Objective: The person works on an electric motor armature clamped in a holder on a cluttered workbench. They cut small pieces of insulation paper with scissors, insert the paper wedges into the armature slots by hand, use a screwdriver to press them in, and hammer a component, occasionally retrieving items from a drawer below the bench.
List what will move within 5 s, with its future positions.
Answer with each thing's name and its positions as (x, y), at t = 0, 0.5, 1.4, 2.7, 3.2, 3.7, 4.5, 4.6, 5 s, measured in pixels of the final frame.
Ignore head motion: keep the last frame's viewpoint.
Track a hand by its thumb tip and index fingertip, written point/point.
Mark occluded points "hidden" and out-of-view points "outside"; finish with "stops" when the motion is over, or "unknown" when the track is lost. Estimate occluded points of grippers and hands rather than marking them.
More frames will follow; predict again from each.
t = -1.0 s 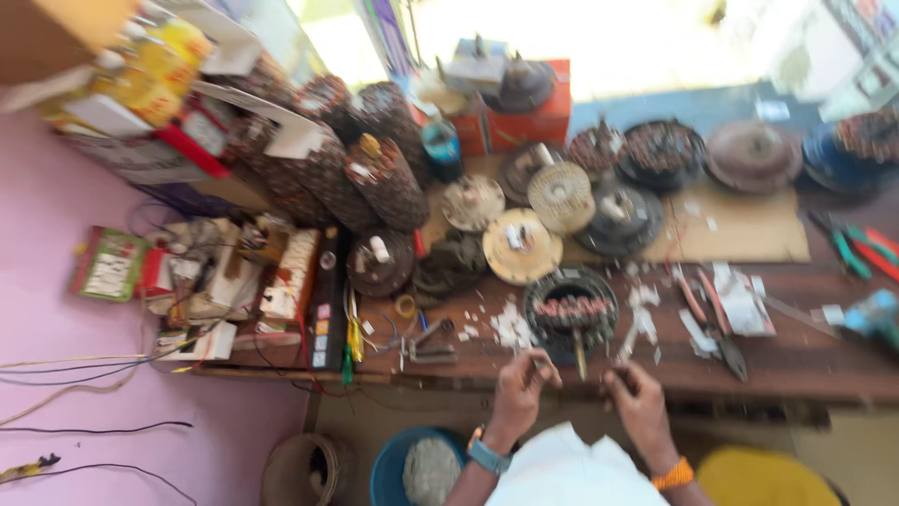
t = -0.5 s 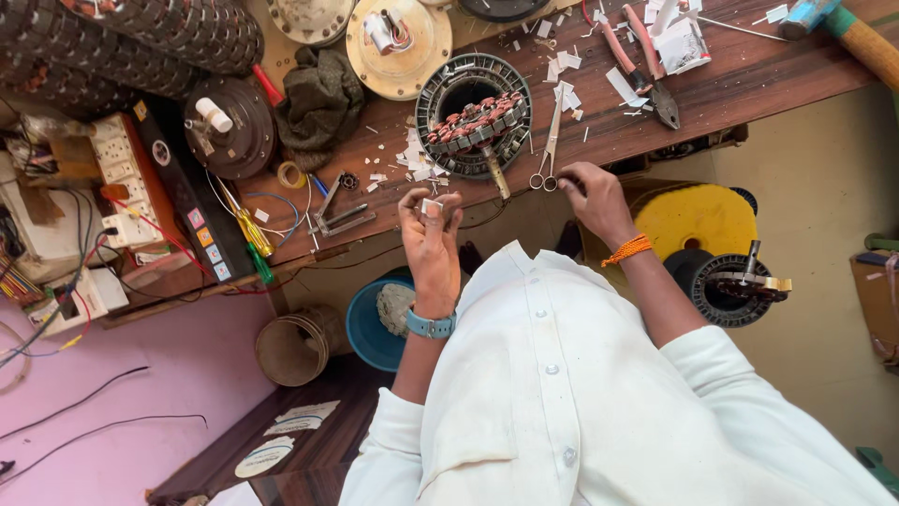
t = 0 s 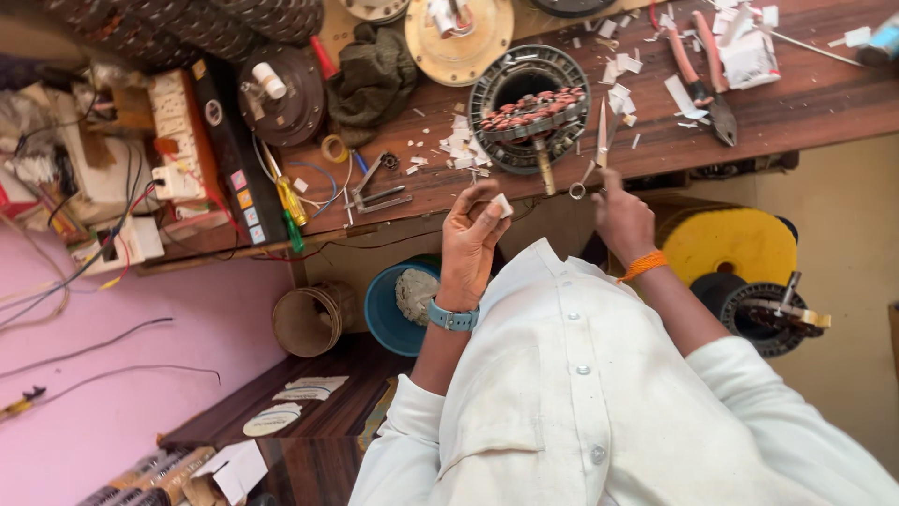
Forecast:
long steel scissors: (598, 155) (618, 170) (560, 237) (562, 245) (565, 238) (653, 160) (593, 197) (591, 194) (618, 200)
small white insulation paper piece: (500, 207) (519, 201) (536, 186) (541, 191) (540, 186) (531, 195) (551, 220) (552, 218) (559, 218)
left hand: (495, 207)/(494, 190) (506, 200)/(509, 190) (527, 177)/(532, 176) (529, 181)/(534, 181) (530, 176)/(534, 176) (544, 198)/(541, 162) (554, 218)/(551, 213) (554, 218)/(548, 215) (549, 229)/(551, 217)
right hand: (596, 199)/(604, 171) (629, 206)/(626, 190) (582, 292)/(557, 275) (583, 300)/(559, 274) (601, 296)/(580, 275) (606, 221)/(593, 181) (562, 222)/(560, 200) stops

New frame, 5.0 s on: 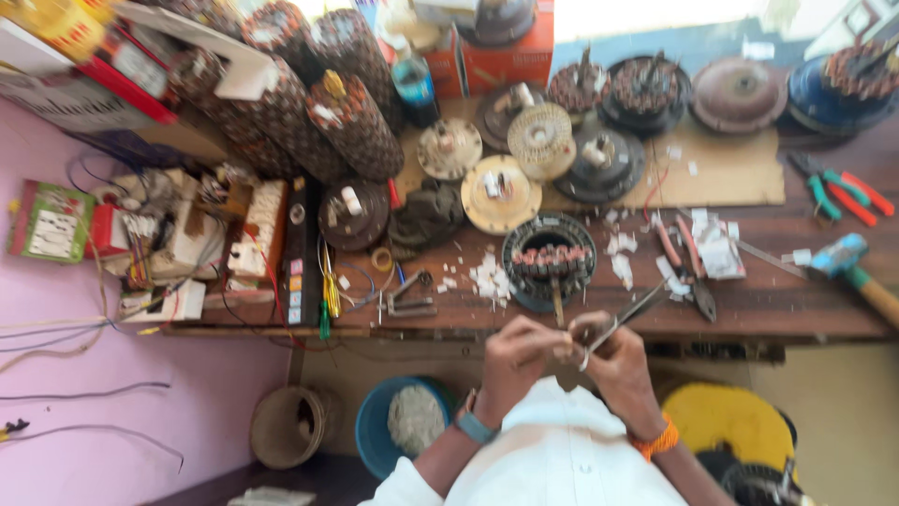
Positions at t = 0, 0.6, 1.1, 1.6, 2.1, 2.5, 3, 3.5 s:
long steel scissors: (615, 325) (564, 350) (572, 351) (585, 348) (587, 334) (574, 345) (554, 342) (570, 341)
small white insulation paper piece: (566, 342) (538, 312) (546, 313) (547, 306) (539, 305) (545, 312) (528, 299) (524, 296)
left hand: (558, 348)/(561, 336) (533, 308)/(534, 304) (539, 306)/(541, 303) (540, 297)/(542, 296) (532, 301)/(538, 286) (533, 306)/(541, 301) (518, 295)/(524, 299) (514, 289)/(521, 292)
right hand: (566, 347)/(571, 333) (574, 412)/(551, 383) (586, 417)/(566, 390) (597, 408)/(590, 400) (590, 396)/(572, 374) (586, 415)/(561, 380) (568, 413)/(551, 389) (575, 395)/(571, 384)

